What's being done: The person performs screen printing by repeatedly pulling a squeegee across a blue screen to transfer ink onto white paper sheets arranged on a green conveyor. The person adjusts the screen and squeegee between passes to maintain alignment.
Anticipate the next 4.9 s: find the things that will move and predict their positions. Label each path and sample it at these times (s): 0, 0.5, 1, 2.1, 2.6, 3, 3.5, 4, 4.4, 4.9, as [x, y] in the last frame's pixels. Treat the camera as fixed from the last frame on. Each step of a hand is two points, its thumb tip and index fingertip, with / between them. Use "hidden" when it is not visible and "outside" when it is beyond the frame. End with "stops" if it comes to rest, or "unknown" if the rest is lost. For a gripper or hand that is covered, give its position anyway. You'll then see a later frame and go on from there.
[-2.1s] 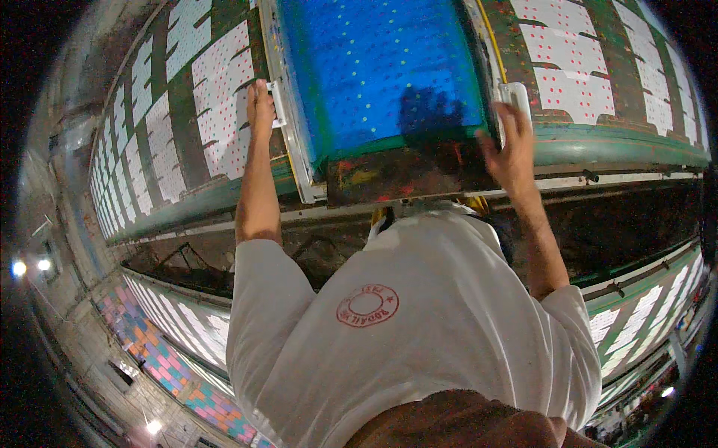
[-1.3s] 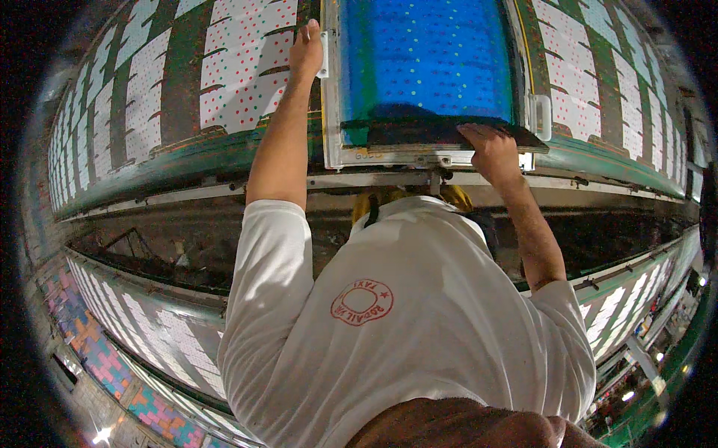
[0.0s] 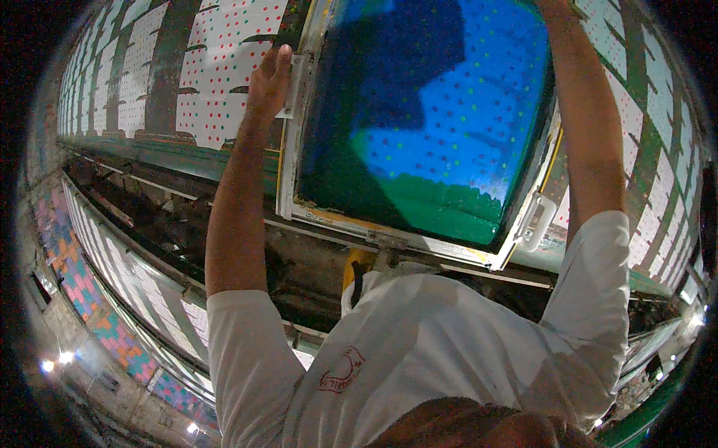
blue printing screen with metal frame: [432, 101] [426, 102] [437, 84] [444, 102] [455, 93] [531, 104] [605, 174] [607, 180] [608, 179] [588, 160]
dark paint-stained squeegee: [486, 18] [483, 40] [420, 211] [407, 232] [404, 231] [452, 232] [554, 267] [556, 266] stops
left hand: [286, 48]/[285, 57] [290, 43]/[285, 46] [295, 33]/[293, 36] [282, 38]/[280, 53] [277, 40]/[277, 53] [326, 9]/[327, 7] [532, 100]/[517, 97] [543, 111]/[528, 106] [541, 105]/[519, 107] [540, 105]/[517, 92]
right hand: outside [470, 37]/[480, 39] [435, 225]/[429, 201] [522, 225]/[551, 209] [534, 226]/[550, 201] [577, 235]/[584, 212] [618, 247]/[618, 236] [618, 248]/[618, 236] [612, 251]/[625, 243] [559, 281]/[566, 264]

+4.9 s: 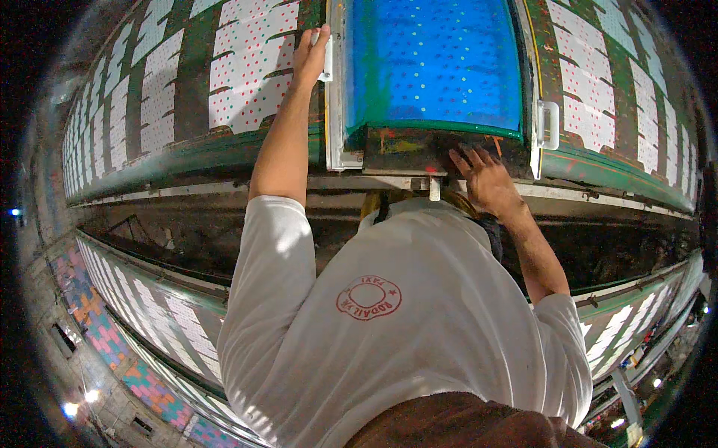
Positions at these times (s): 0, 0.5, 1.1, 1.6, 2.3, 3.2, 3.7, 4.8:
blue printing screen with metal frame: [433, 45] [430, 40] [423, 49] [426, 58] [431, 47] [423, 50] [435, 40] [574, 74]
dark paint-stained squeegee: [444, 153] [443, 135] outside [437, 32] [449, 115] [444, 167] [454, 160] [589, 174]
left hand: [325, 28]/[320, 33] [325, 26]/[321, 30] [320, 37]/[310, 42] [318, 40]/[312, 46] [320, 25]/[310, 32] [311, 35]/[303, 51] [298, 39]/[296, 49] [483, 21]/[472, 26]
right hand: [468, 181]/[455, 152] [471, 148]/[456, 124] outside outside [461, 118]/[457, 109] [465, 188]/[459, 160] [541, 116]/[543, 113] [625, 138]/[616, 138]

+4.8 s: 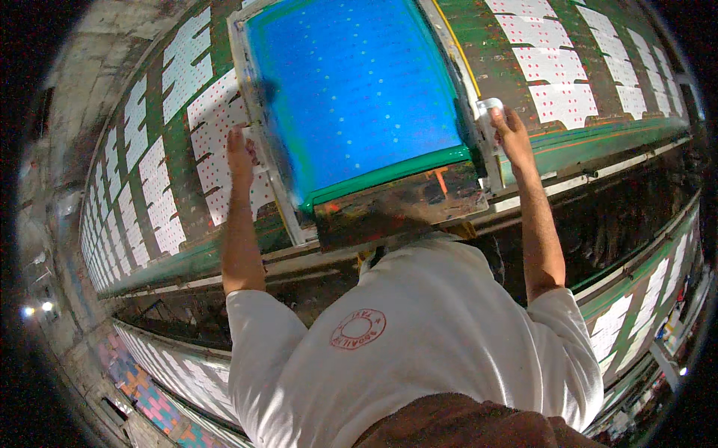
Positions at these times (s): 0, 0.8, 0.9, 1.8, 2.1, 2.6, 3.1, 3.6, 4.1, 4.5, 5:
blue printing screen with metal frame: [353, 92] [381, 92] [383, 93] [388, 93] [382, 90] [383, 93] [383, 94] [385, 97] [391, 98] [388, 92] [374, 98]
dark paint-stained squeegee: [399, 208] [432, 208] [432, 208] [432, 180] [420, 174] [363, 37] [371, 54] [379, 73] [426, 176] [429, 199] [412, 208]
left hand: [233, 128]/[244, 126] [276, 125]/[268, 124] [277, 124]/[269, 122] [279, 108]/[286, 109] [281, 109]/[286, 110] [281, 117]/[286, 125] [278, 121]/[280, 127] [282, 117]/[280, 119] [280, 107]/[279, 113] [276, 108]/[276, 111] [269, 115]/[263, 121]
right hand: [491, 110]/[498, 111] [490, 159]/[497, 132] [477, 179]/[478, 154] [467, 185]/[442, 169] [452, 172]/[430, 157] [383, 36]/[376, 31] outside [404, 70]/[398, 66] [450, 175]/[430, 162] [449, 200]/[430, 181] [492, 168]/[497, 140]

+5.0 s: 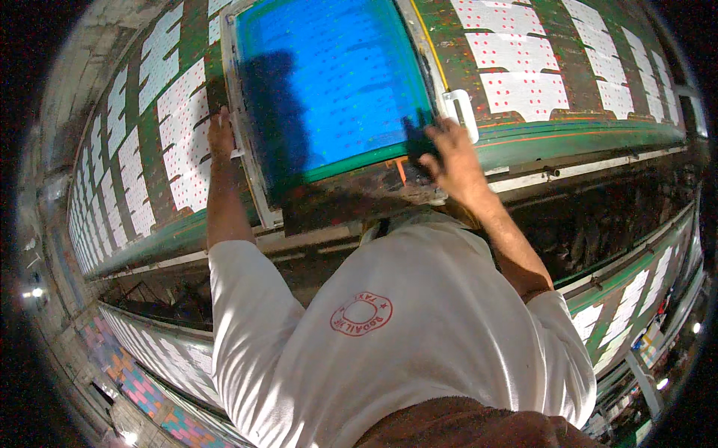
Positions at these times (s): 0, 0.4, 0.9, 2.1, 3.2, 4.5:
blue printing screen with metal frame: [328, 87] [332, 79] [352, 63] [520, 54] [499, 46] [497, 62]
dark paint-stained squeegee: [361, 197] [361, 193] [373, 184] [540, 155] [520, 83] [486, 16]
left hand: [223, 108]/[222, 113] [222, 111]/[226, 112] [216, 93]/[226, 100] [408, 44]/[400, 46] [415, 44]/[394, 42] [408, 40]/[387, 49]
right hand: [428, 160]/[433, 131] [449, 119]/[463, 119] [472, 116]/[486, 111] [588, 113]/[592, 118] [543, 90]/[529, 75] [500, 17]/[498, 14]

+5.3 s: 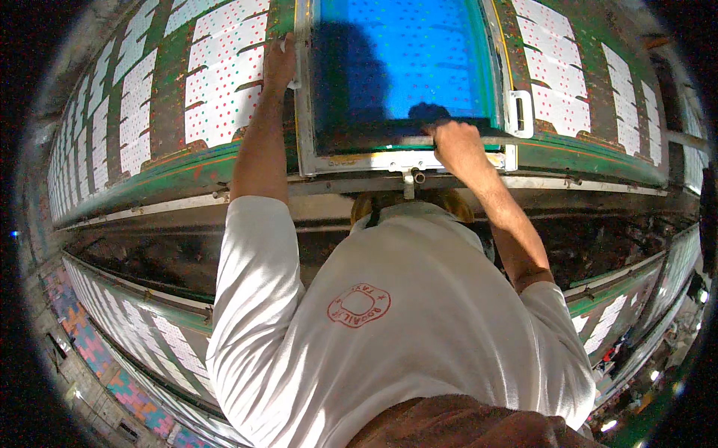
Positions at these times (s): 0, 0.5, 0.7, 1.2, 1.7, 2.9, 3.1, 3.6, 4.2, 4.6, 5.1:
blue printing screen with metal frame: [402, 54] [395, 55] [414, 46] [412, 42] [462, 30] [561, 71] [563, 74] [538, 75] [548, 73] [542, 77] [542, 80]
dark paint-stained squeegee: [417, 136] [423, 156] [416, 163] [409, 164] [462, 151] [562, 166] [566, 165] [564, 155] [548, 58] [551, 69] [553, 83]
left hand: [291, 36]/[280, 41] [285, 39]/[268, 46] [282, 41]/[268, 43] [273, 47]/[261, 57] [309, 15]/[307, 20] [480, 39]/[467, 40] [482, 41]/[468, 41] [474, 33]/[454, 38] [489, 36]/[466, 40] [488, 41]/[458, 41] [490, 41]/[454, 41]
right hand: [443, 149]/[428, 130] [460, 168]/[459, 138] [514, 129]/[530, 106] [509, 113]/[522, 98] [545, 111]/[555, 97] [604, 136]/[608, 125] [603, 143]/[610, 129] [574, 170]/[569, 152] [558, 68]/[553, 56] [532, 2]/[533, 2] [534, 0]/[535, 1]

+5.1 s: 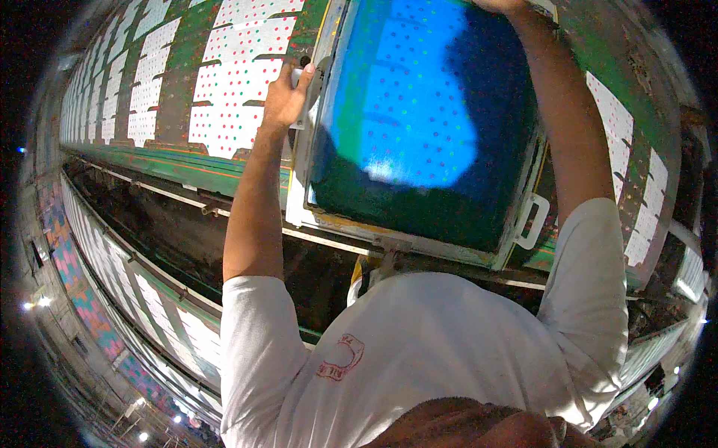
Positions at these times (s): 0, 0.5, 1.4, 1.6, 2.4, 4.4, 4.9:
blue printing screen with metal frame: [426, 110] [429, 103] [432, 93] [422, 87] [453, 89] [572, 167] [588, 175]
dark paint-stained squeegee: [443, 116] [437, 138] [408, 235] [407, 239] [403, 229] [563, 271] [567, 253]
left hand: [313, 65]/[294, 65] [309, 55]/[304, 60] [308, 51]/[299, 50] [305, 51]/[290, 50] [287, 58]/[279, 59] [527, 116]/[500, 103] [544, 120]/[522, 111]
right hand: outside [457, 151]/[449, 133] [416, 245]/[414, 223] [424, 257]/[424, 234] [515, 223]/[538, 199] [571, 279]/[578, 262] [569, 270]/[573, 248]

